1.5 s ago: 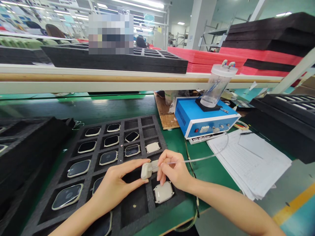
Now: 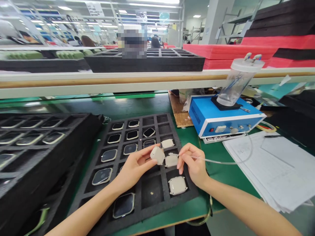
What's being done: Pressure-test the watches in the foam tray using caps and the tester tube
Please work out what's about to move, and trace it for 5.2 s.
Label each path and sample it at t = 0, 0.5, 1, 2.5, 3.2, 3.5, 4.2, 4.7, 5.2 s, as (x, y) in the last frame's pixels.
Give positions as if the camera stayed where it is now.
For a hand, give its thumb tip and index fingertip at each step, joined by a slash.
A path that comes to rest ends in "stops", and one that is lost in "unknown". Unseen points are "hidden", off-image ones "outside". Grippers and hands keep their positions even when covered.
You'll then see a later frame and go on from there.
clear tester tube: (224, 163) (226, 163) (221, 163) (209, 161) (197, 160) (197, 161) (195, 161) (211, 158) (210, 158)
beige-backed smartwatch: (157, 155) (162, 127) (166, 129) stops
beige-backed smartwatch: (149, 132) hidden hidden (159, 160) (160, 162) (160, 162) (160, 162) (160, 163) (158, 167)
left hand: (158, 160)/(160, 146) (166, 124)/(163, 122) (173, 128)/(172, 127) (161, 171)/(160, 155) (161, 174)/(162, 156) (161, 174)/(163, 156) (162, 174)/(163, 157) (161, 173)/(162, 158) (158, 173)/(161, 161)
right hand: (181, 154)/(181, 156) (178, 158)/(178, 158) (176, 162)/(176, 164) (176, 160)/(175, 162) (173, 160)/(173, 163) (172, 160)/(173, 163) (172, 160)/(173, 163) (172, 163)/(173, 163) (172, 166)/(171, 164)

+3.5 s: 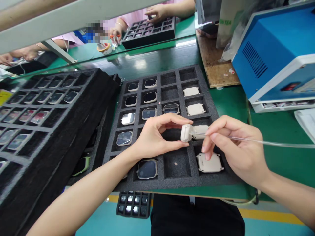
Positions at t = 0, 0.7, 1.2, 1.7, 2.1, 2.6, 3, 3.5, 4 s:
clear tester tube: (270, 144) (266, 144) (311, 144) (294, 141) (298, 140) (299, 140) (301, 141) (299, 141) (298, 140)
left hand: (188, 147)/(192, 125) (189, 147)/(191, 126) (188, 146)/(189, 128) (184, 145)/(188, 132) stops
right hand: (208, 134)/(209, 138) (208, 133)/(209, 138) (208, 137)/(209, 138) (207, 141)/(206, 138) stops

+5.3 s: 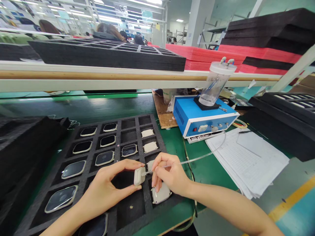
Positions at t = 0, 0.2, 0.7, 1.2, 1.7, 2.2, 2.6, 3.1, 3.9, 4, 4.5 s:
clear tester tube: (194, 159) (194, 159) (194, 160) (194, 160) (194, 160) (194, 160) (194, 160) (204, 164) (201, 161) stops
beige-backed smartwatch: (140, 176) (140, 176) (140, 176) (140, 176) (140, 177) (140, 176) (140, 176) (134, 160) (145, 121) stops
left hand: (140, 185)/(141, 169) (140, 185)/(141, 170) (140, 185)/(141, 170) (141, 186)/(141, 171) (140, 186)/(141, 171) (140, 185)/(141, 170) (141, 185)/(141, 170) (134, 164)/(136, 150) (151, 118)/(150, 117) (151, 118)/(150, 118) (133, 154)/(135, 150)
right hand: (154, 173)/(154, 171) (155, 173)/(154, 171) (154, 173)/(154, 171) (154, 173)/(154, 171) (155, 173)/(154, 171) (156, 173)/(154, 172) (155, 173)/(155, 171) (160, 165)/(160, 167) (158, 171)/(157, 170) stops

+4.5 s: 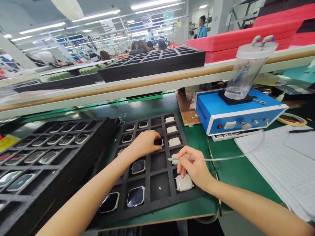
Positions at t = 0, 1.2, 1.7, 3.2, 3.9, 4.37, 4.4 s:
clear tester tube: (226, 159) (205, 158) (202, 158) (216, 154) stops
beige-backed smartwatch: (158, 142) (162, 160) stops
left hand: (160, 146)/(161, 143) (165, 171)/(166, 156) (165, 173)/(166, 156) (166, 169)/(166, 157) stops

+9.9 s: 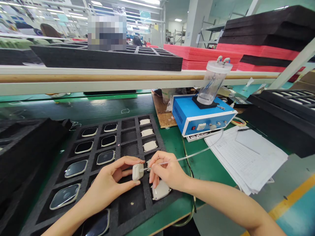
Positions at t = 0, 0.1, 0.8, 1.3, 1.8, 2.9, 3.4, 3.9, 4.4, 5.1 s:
clear tester tube: (192, 155) (193, 155) (193, 154) (193, 154) (202, 160) (201, 157) (200, 157) (198, 160) (183, 160) (175, 162)
beige-backed smartwatch: (138, 171) (138, 171) (138, 170) (139, 170) (121, 176) (132, 206) stops
beige-backed smartwatch: (97, 224) (97, 224) (97, 224) (97, 224) (97, 224) (97, 224) (102, 217) (124, 164) (136, 172) (137, 172)
left hand: (140, 180)/(141, 166) (141, 180)/(141, 166) (141, 179)/(141, 165) (141, 179)/(141, 165) (121, 169)/(132, 161) outside/(106, 210) (96, 232)/(106, 211) (126, 174)/(125, 155) (139, 186)/(139, 165) (141, 184)/(140, 166)
right hand: (153, 170)/(151, 167) (153, 170)/(151, 167) (152, 169)/(151, 167) (152, 169)/(151, 167) (158, 160)/(159, 162) (155, 166)/(155, 168) (155, 166)/(155, 167) (155, 175)/(155, 176) (153, 167)/(153, 170) (150, 167)/(151, 170)

